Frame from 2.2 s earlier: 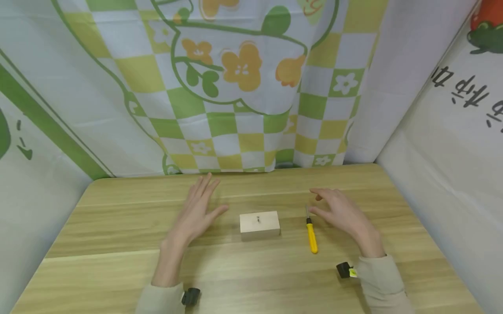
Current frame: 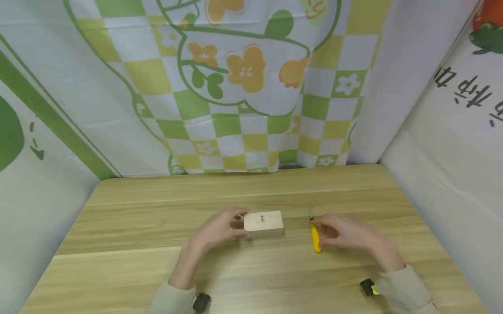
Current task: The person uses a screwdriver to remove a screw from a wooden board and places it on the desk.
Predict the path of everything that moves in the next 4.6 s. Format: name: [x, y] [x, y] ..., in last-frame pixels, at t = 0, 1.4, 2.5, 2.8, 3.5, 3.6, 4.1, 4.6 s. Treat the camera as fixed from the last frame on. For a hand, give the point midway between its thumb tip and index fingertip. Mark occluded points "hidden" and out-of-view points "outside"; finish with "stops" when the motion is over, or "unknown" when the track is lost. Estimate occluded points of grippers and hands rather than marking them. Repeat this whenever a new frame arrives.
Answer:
yellow-handled screwdriver: [314, 232] [315, 230] [318, 218] [321, 214] [314, 208] [312, 207] [298, 202] [284, 198]
right hand: [305, 232] [305, 240] [306, 222] [310, 215] [302, 209] [300, 208] [291, 201] [279, 195]

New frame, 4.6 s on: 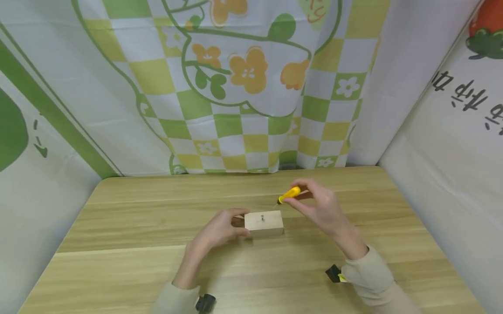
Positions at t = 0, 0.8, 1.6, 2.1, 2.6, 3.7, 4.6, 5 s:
yellow-handled screwdriver: [285, 197] [271, 199] [265, 198] stops
right hand: [280, 194] [264, 195] [255, 189] [251, 189] [252, 186] [254, 193] [256, 186] [253, 190]

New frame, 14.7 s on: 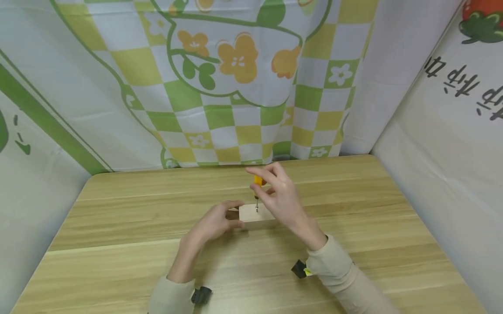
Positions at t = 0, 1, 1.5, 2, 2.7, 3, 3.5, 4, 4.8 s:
yellow-handled screwdriver: [257, 190] [256, 190] [257, 191] [257, 191] [260, 190] [259, 190] [260, 191] [263, 190] [271, 189]
right hand: [242, 178] [245, 179] [244, 179] [245, 178] [249, 176] [245, 178] [252, 177] [256, 178] [266, 178]

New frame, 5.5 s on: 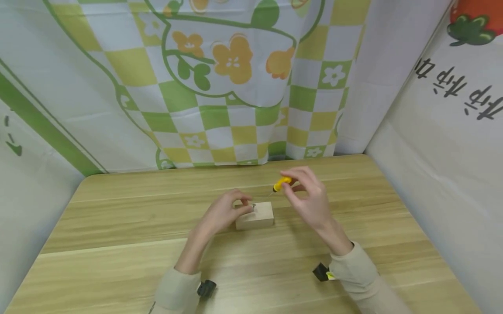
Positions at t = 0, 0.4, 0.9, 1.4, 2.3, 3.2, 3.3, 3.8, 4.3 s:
yellow-handled screwdriver: [278, 186] [284, 187] [289, 189] [296, 192] [298, 197] [299, 205] [299, 206] [300, 208] [301, 213]
small metal screw: [254, 207] [253, 207] [255, 207] [254, 203] [228, 208] [224, 221] [224, 222] [224, 227] [226, 227]
left hand: [246, 203] [249, 205] [249, 206] [248, 199] [224, 201] [217, 217] [216, 218] [217, 221] [220, 221]
right hand: [275, 179] [282, 182] [289, 187] [295, 193] [299, 202] [301, 213] [301, 213] [302, 216] [301, 221]

